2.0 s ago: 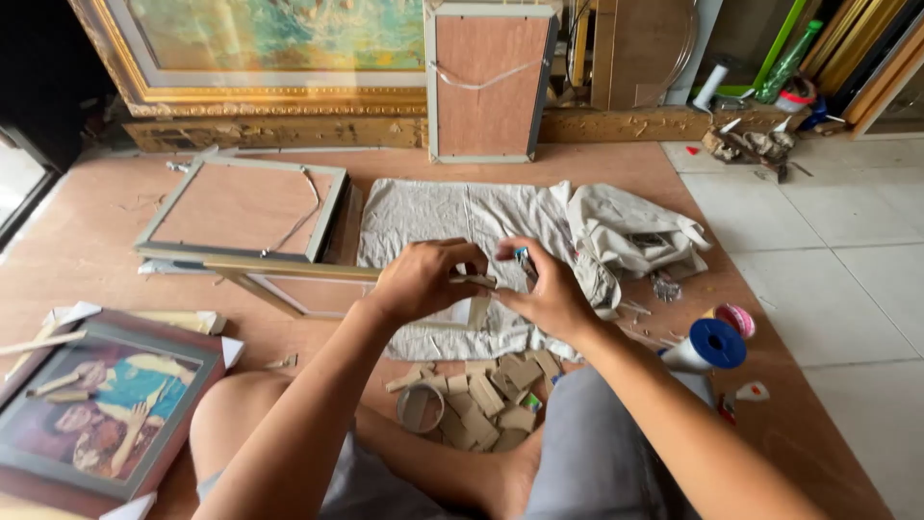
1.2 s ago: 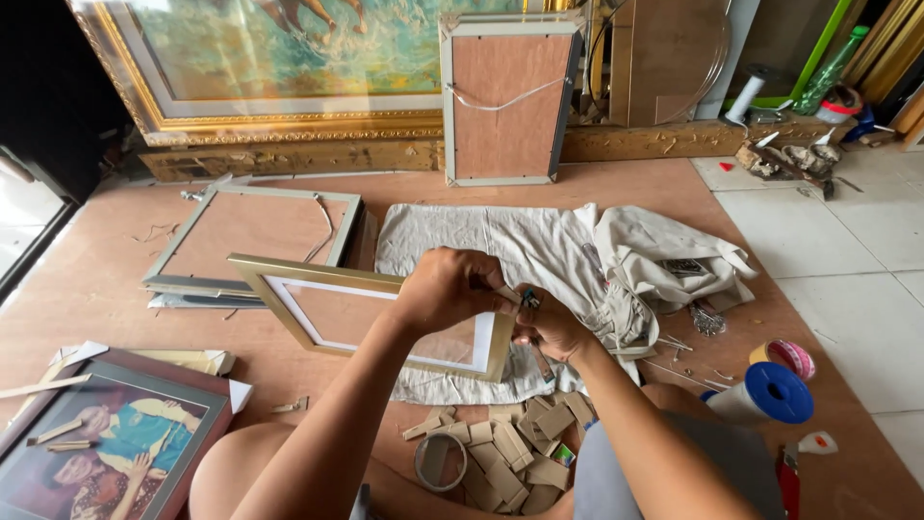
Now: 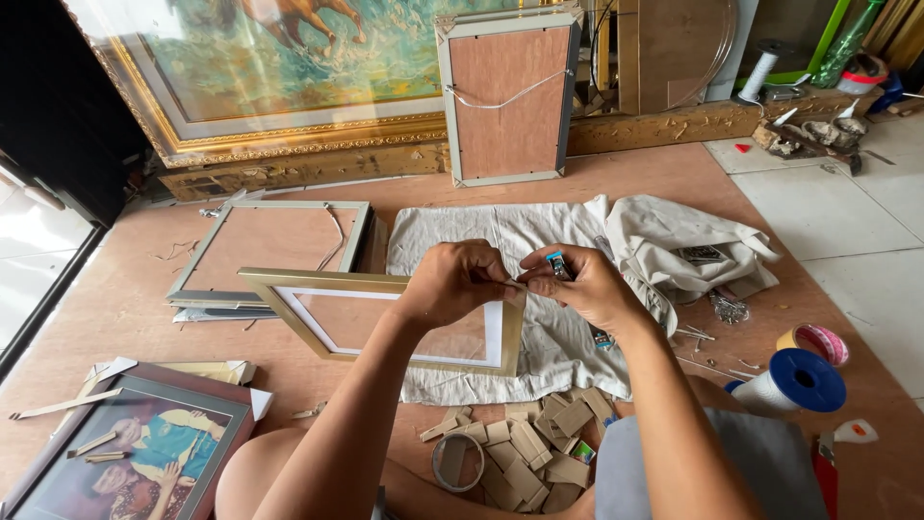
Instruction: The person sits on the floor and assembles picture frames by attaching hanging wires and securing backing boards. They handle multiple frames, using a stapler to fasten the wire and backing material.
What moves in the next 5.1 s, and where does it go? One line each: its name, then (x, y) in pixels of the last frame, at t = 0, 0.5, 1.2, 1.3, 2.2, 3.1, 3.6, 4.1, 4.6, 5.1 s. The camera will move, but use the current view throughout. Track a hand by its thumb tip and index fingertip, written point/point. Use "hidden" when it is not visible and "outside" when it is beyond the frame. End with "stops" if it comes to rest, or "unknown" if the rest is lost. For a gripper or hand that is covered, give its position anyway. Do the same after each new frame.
gold picture frame with white mat: (387, 322) (388, 324) (397, 320) (398, 320) (393, 317) (383, 335) (364, 356) (364, 379) stops
blue and silver stapler: (577, 298) (574, 293) (564, 308) (561, 310) (535, 297) (565, 352) (541, 325) (516, 372) (516, 382) (518, 390)
cardboard corner strip: (514, 287) (514, 288) (517, 287) (516, 288) (509, 285) (510, 314) (504, 358) (507, 391) (506, 400) (509, 405)
left hand: (515, 293)/(504, 288) (515, 292)/(505, 284) (516, 286)/(512, 278) (514, 284)/(511, 275) (512, 287)/(501, 265) (497, 314)/(495, 300) (498, 359)/(493, 343) (494, 397)/(495, 372) (493, 403)/(495, 379) (497, 408)/(493, 387)
right hand: (525, 285)/(524, 262) (522, 286)/(524, 268) (522, 279)/(523, 265) (519, 281)/(519, 263) (508, 287)/(513, 277) (540, 306)/(532, 296) (519, 333)/(525, 335) (516, 404)/(492, 360) (510, 415)/(486, 370) (505, 419)/(486, 371)

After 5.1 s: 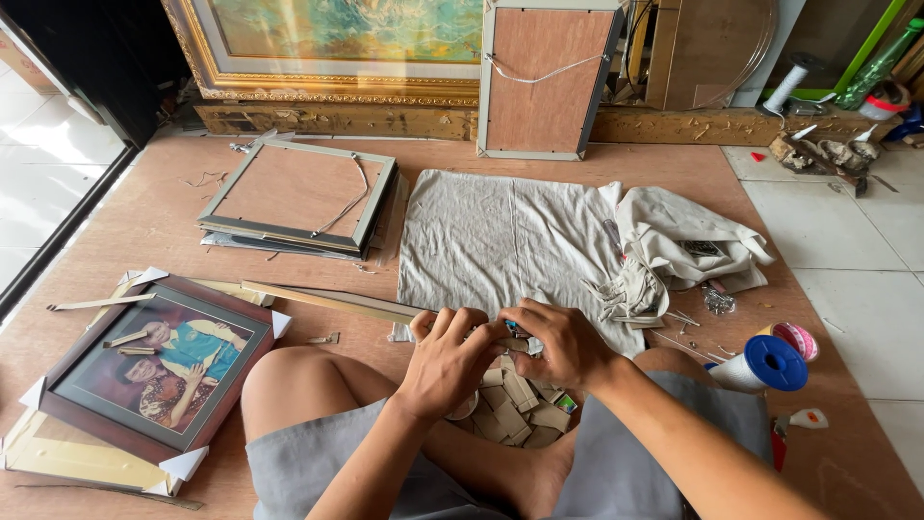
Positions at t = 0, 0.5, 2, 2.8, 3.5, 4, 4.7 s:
gold picture frame with white mat: (387, 311) (388, 310) (396, 272) (470, 252) (446, 239) (436, 241) (438, 251)
blue and silver stapler: (523, 335) (529, 344) (543, 270) (620, 298) (525, 336) (490, 357) (616, 265)
cardboard corner strip: (514, 345) (512, 344) (509, 258) hidden hidden hidden hidden
left hand: (503, 347)/(501, 329) (507, 350)/(509, 307) (498, 261)/(493, 220) (431, 202)/(390, 222) (491, 213)/(460, 185) (485, 208)/(457, 179) (491, 225)/(471, 194)
right hand: (508, 358)/(495, 316) (507, 358)/(517, 339) (509, 258)/(510, 249) (629, 262)/(624, 259) (516, 347)/(519, 343) (478, 379)/(481, 368) (641, 203)/(644, 209)

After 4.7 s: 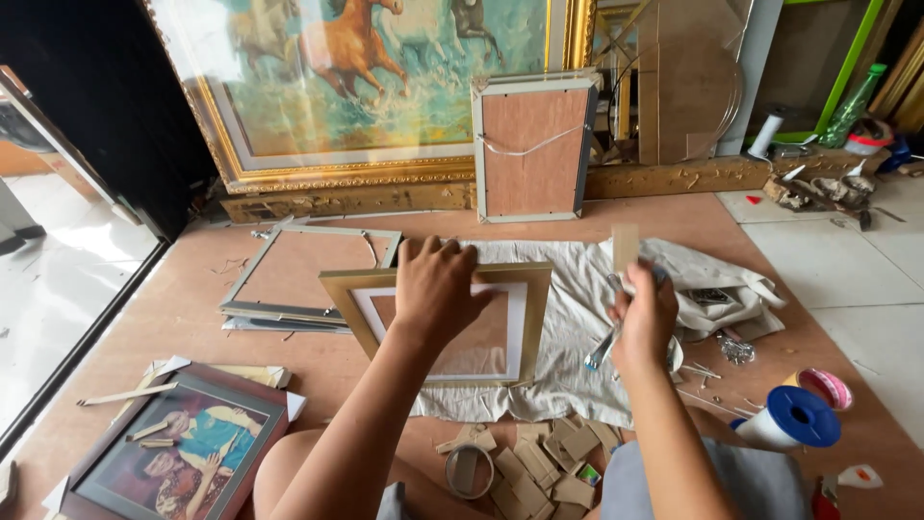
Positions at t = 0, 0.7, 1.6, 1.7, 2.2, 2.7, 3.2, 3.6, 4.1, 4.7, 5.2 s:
gold picture frame with white mat: (445, 326) (457, 313) (459, 314) (458, 314) (456, 313) (455, 314) (451, 317) (451, 315) (449, 324) (432, 362) (426, 433)
blue and silver stapler: (618, 326) (583, 315) (580, 316) (581, 317) (555, 300) (550, 302) (573, 291) (552, 333) (591, 351) (577, 324) (584, 431)
cardboard corner strip: (625, 248) (544, 263) (545, 255) (545, 254) (544, 251) (541, 248) (546, 262) (538, 250) (542, 270) (549, 330) (566, 456)
left hand: (493, 298)/(471, 271) (535, 224)/(513, 276) (539, 264)/(526, 249) (538, 263)/(526, 248) (537, 256)/(525, 246) (539, 258)/(523, 249) (549, 264)/(554, 241) (543, 255)/(537, 253) (543, 281)/(537, 272) (554, 341)/(547, 325) (557, 465)/(552, 445)
right hand: (633, 266)/(637, 271) (553, 280)/(561, 264) (552, 273)/(572, 263) (552, 272)/(576, 264) (539, 297)/(563, 259) (540, 296)/(556, 256) (552, 276)/(572, 257) (545, 279)/(553, 271) (601, 277)/(575, 294) (569, 353)/(571, 314) (575, 462)/(547, 396)

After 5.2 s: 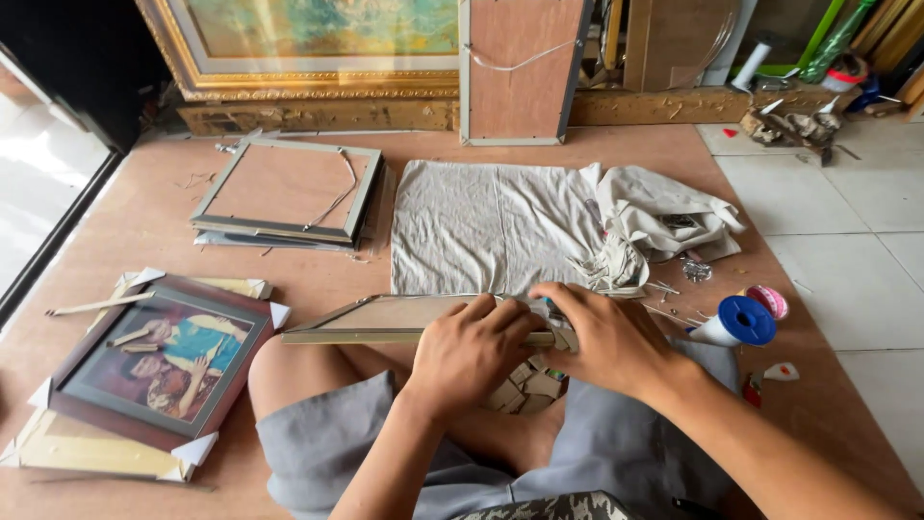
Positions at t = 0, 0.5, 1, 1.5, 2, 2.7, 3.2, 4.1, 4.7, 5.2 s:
gold picture frame with white mat: (411, 319) (422, 339) (423, 339) (423, 337) (416, 333) (411, 262) (423, 252) (430, 235) (432, 234) (424, 233)
blue and silver stapler: (557, 318) (552, 360) (555, 366) (555, 367) (552, 370) (584, 318) (575, 221) (586, 227) (556, 194) (549, 199)
cardboard corner strip: (540, 338) (541, 376) (539, 380) (539, 376) (529, 374) (516, 241) (520, 222) (525, 188) (525, 182) (515, 182)
left hand: (532, 346)/(528, 328) (530, 377)/(538, 354) (520, 378)/(542, 324) (534, 375)/(543, 329) (524, 375)/(525, 331) (513, 248)/(503, 240) (514, 221)/(504, 220) (521, 182)/(516, 180) (526, 183)/(520, 178) (518, 188)/(507, 177)
right hand: (548, 344)/(525, 288) (536, 384)/(533, 334) (540, 385)/(540, 338) (536, 391)/(540, 341) (524, 391)/(542, 353) (570, 259)/(568, 271) (540, 224)/(536, 218) (533, 188)/(539, 190) (534, 180)/(528, 167) (521, 187)/(521, 174)

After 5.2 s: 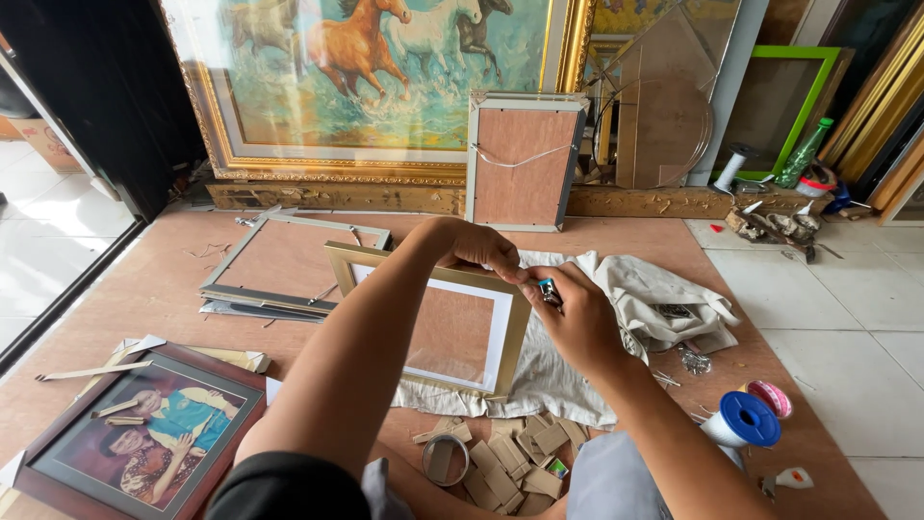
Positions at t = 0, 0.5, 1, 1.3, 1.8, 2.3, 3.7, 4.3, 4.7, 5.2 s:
gold picture frame with white mat: (433, 322) (432, 324) (413, 346) (394, 365) (386, 389) (394, 396) (433, 355) (465, 315) (436, 292) (417, 336)
blue and silver stapler: (553, 298) (576, 326) (573, 375) (533, 352) (510, 409) (511, 425) (557, 368) (570, 336) (575, 346) (525, 376)
cardboard corner strip: (521, 279) (527, 286) (519, 343) (510, 386) (503, 428) (503, 435) (518, 350) hidden hidden hidden
left hand: (523, 283)/(513, 272) (512, 291)/(513, 273) (515, 345)/(507, 328) (512, 388)/(497, 372) (504, 425)/(491, 407) (505, 437)/(495, 383) (442, 338)/(427, 303) (384, 280)/(385, 286) (474, 251)/(457, 253) (476, 311)/(465, 299)
right hand: (527, 285)/(527, 273) (527, 291)/(527, 287) (545, 305)/(530, 328) (525, 359)/(525, 359) (512, 456)/(491, 394) (509, 442)/(498, 405) (525, 355)/(519, 337) (563, 298)/(573, 283) (559, 346)/(559, 333) (515, 385)/(524, 384)

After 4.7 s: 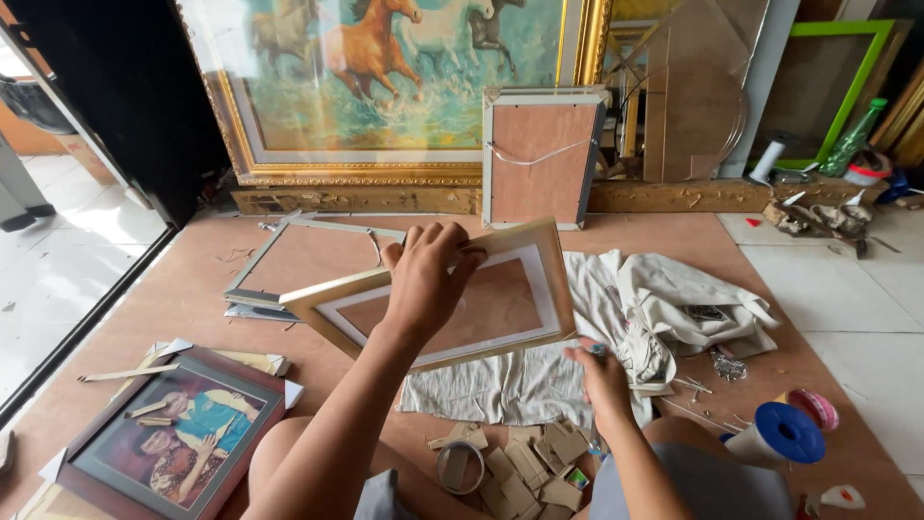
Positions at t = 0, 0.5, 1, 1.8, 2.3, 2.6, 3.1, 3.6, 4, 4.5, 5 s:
gold picture frame with white mat: (440, 300) (426, 343) (423, 338) (430, 340) (429, 336) (433, 336) (436, 338) (438, 336) (438, 339) (433, 343) (432, 345)
blue and silver stapler: (595, 352) (543, 383) (559, 434) (580, 359) (563, 353) (558, 353) (573, 347) (544, 335) (557, 329) (574, 323) (588, 357)
cardboard corner strip: hidden hidden (512, 441) (560, 332) (544, 300) (539, 302) (543, 296) (547, 289) (543, 289) (550, 307) (546, 310)
left hand: (480, 256)/(462, 259) (487, 317)/(476, 304) (493, 302)/(468, 299) (510, 300)/(483, 307) (527, 327)/(523, 292) (539, 318)/(527, 296) (538, 301)/(524, 295) (541, 298)/(526, 291) (543, 298)/(526, 291) (554, 308)/(553, 289) (548, 317)/(542, 312)
right hand: (577, 352)/(578, 338) (532, 391)/(542, 390) (513, 458)/(524, 441) (573, 316)/(567, 322) (554, 312)/(562, 315) (547, 308)/(552, 311) (557, 311)/(570, 314) (537, 339)/(553, 300) (544, 323)/(558, 296) (547, 313)/(570, 297) (589, 320)/(587, 306)

